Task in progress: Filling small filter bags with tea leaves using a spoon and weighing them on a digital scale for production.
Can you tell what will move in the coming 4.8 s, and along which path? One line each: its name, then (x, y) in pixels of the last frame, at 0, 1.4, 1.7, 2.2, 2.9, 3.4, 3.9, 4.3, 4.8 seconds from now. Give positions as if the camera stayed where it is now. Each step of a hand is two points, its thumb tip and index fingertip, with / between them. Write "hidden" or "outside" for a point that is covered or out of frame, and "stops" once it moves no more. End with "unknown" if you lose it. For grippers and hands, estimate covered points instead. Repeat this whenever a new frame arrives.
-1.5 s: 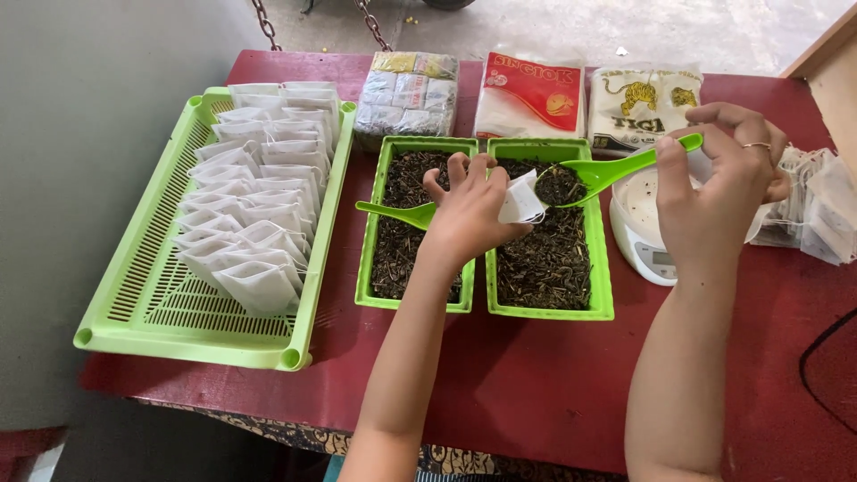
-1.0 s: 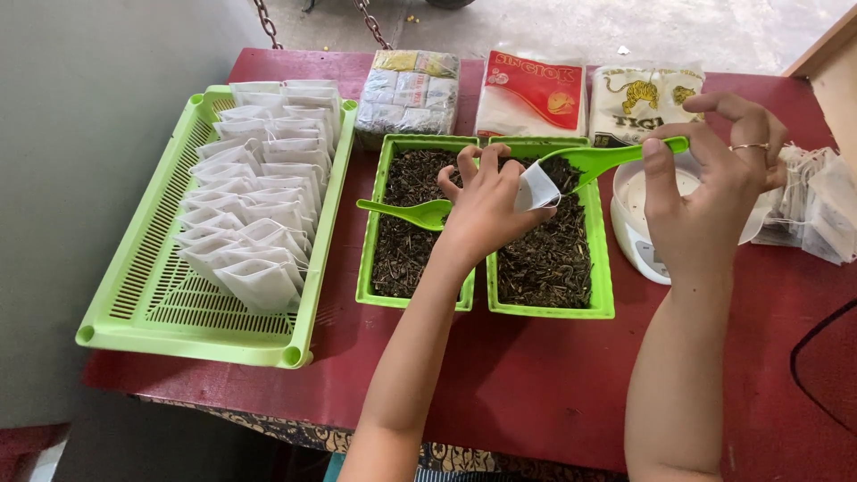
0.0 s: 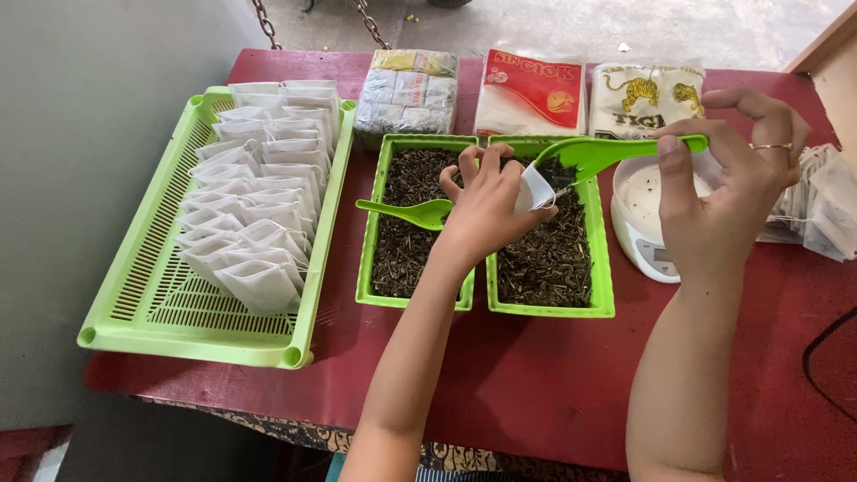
green plastic spoon: (607, 153) hidden (553, 233) stops
white filter bag: (533, 190) (541, 195) (573, 146) (573, 124) (569, 175) (568, 193) (564, 199) (568, 195) (558, 192)
left hand: (558, 212)/(519, 190) (558, 221)/(563, 157) (558, 199)/(550, 178) (557, 186)/(547, 174) (558, 183)/(549, 177) (562, 183)/(557, 167) (559, 183)/(559, 181) (568, 199)/(531, 173) (554, 181)/(539, 182)
right hand: (666, 130)/(657, 135) (555, 224)/(554, 215) (585, 178)/(579, 164) (581, 179)/(578, 157) (587, 172)/(594, 183) (579, 179)/(580, 165) (571, 183)/(578, 180) (571, 184)/(586, 179) (570, 189)/(571, 168)

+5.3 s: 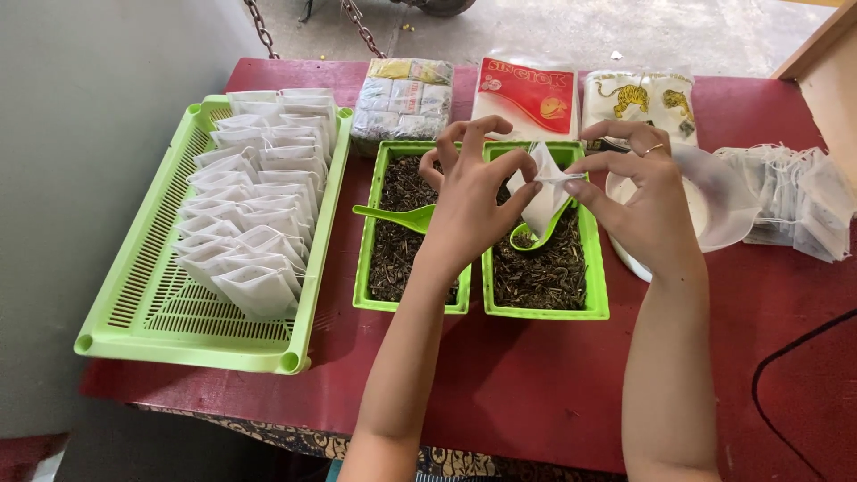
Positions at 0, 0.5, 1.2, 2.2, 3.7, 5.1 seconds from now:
white filter bag: (545, 191) (552, 201) (545, 208) (545, 202) (554, 191) (528, 178)
left hand: (538, 186)/(528, 185) (544, 178)/(535, 183) (538, 181)/(529, 186) (528, 177)/(523, 173) (548, 191)/(537, 161) (532, 217)/(513, 167)
right hand: (565, 181)/(567, 175) (560, 187)/(581, 186) (561, 184)/(572, 183) (561, 180)/(574, 173) (579, 172)/(585, 164) (576, 204)/(572, 188)

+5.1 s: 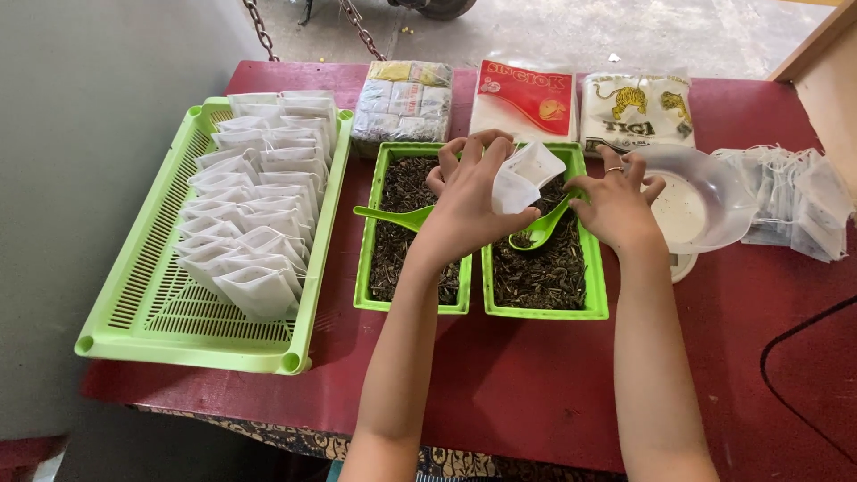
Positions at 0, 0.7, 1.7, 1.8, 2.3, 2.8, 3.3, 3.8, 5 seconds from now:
green plastic spoon: (546, 225) (532, 222) (539, 216) (540, 223) (548, 227) (546, 223) (533, 219) (550, 220) (574, 194)
white filter bag: (526, 178) (524, 180) (522, 179) (522, 178) (519, 178) (519, 178) (508, 160) (509, 161) (500, 164)
left hand: (531, 216)/(512, 167) (533, 217)/(512, 170) (533, 216)/(508, 171) (533, 216)/(508, 170) (536, 214)/(514, 159) (531, 215)/(508, 169) (519, 200)/(491, 152) (518, 203)/(490, 153) (505, 199)/(481, 156)
right hand: (574, 204)/(571, 189) (532, 205)/(542, 200) (547, 217)/(550, 211) (548, 225)/(551, 221) (567, 218)/(563, 217) (563, 213)/(567, 209) (551, 211)/(554, 210) (570, 203)/(573, 202) (604, 169)/(603, 177)

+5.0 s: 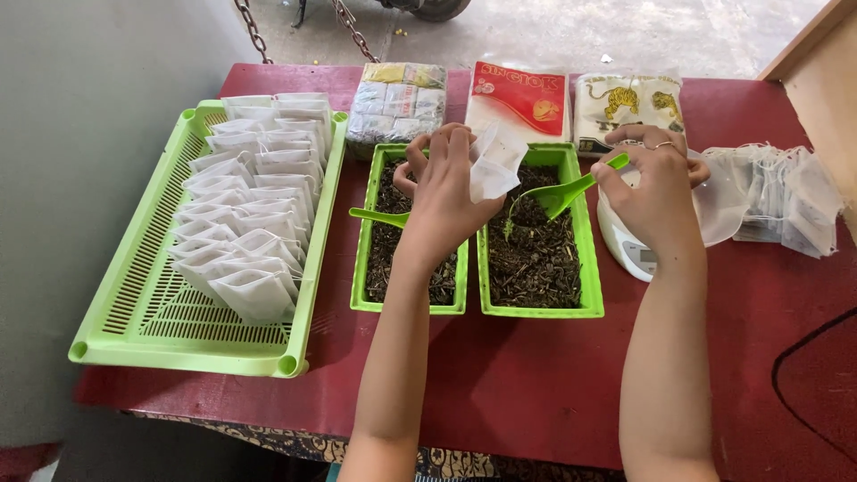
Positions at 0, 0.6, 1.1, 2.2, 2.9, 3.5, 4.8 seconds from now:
green plastic spoon: (569, 191) (599, 171) (594, 173) (583, 172) (585, 167) (582, 164) (536, 224)
white filter bag: (495, 162) (493, 189) (514, 199) (518, 198) (518, 197) (520, 197) (517, 159)
left hand: (501, 197)/(477, 155) (482, 220)/(470, 179) (519, 233)/(496, 189) (522, 223)/(501, 199) (525, 223)/(501, 198) (525, 221)/(502, 192) (532, 167)/(501, 166)
right hand: (599, 166)/(598, 175) (648, 144)/(648, 136) (642, 146)/(638, 160) (617, 156)/(616, 164) (626, 150)/(622, 163) (625, 149)/(618, 161) (512, 231)/(539, 189)

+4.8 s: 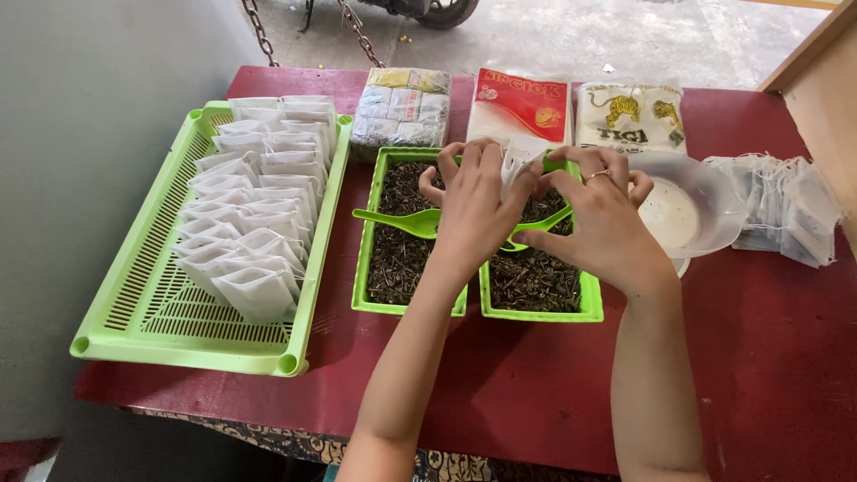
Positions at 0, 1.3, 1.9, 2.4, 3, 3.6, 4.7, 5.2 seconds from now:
white filter bag: (520, 165) (560, 161) (542, 179) (540, 165) (548, 166) (553, 164) (562, 170) (564, 183)
left hand: (533, 173)/(503, 172) (548, 217)/(526, 180) (513, 211)/(505, 204) (527, 215)/(512, 205) (533, 206)/(520, 197) (530, 209)/(522, 194) (545, 200)/(526, 200) (542, 196)/(534, 184)
right hand: (513, 235)/(541, 195) (580, 179)/(581, 172) (569, 179)/(576, 162) (563, 203)/(558, 184) (552, 211)/(558, 192) (559, 200)/(564, 179) (567, 179)/(571, 166) (570, 195)/(568, 180)

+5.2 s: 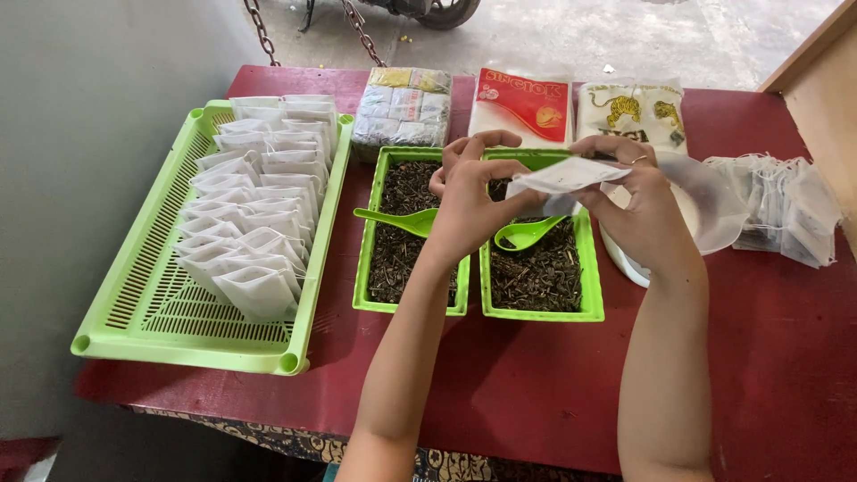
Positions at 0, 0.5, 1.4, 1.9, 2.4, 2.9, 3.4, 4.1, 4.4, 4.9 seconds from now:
white filter bag: (565, 182) (566, 167) (564, 178) (562, 173) (548, 180) (543, 195) (547, 187) (541, 169) (539, 160) (560, 156)
left hand: (543, 195)/(535, 183) (541, 185)/(538, 173) (535, 190)/(527, 184) (531, 191)/(527, 186) (525, 188)/(518, 188) (532, 186)/(530, 181) (518, 188)/(515, 181) (506, 177)/(498, 177) (503, 167)/(499, 170) (525, 157)/(517, 158)
right hand: (571, 194)/(569, 179) (569, 193)/(577, 178) (566, 197)/(566, 170) (569, 192)/(570, 179) (565, 189)/(565, 177) (557, 203)/(558, 186) (562, 194)/(562, 171) (572, 187)/(567, 177) (572, 172)/(575, 165) (594, 168)/(597, 160)

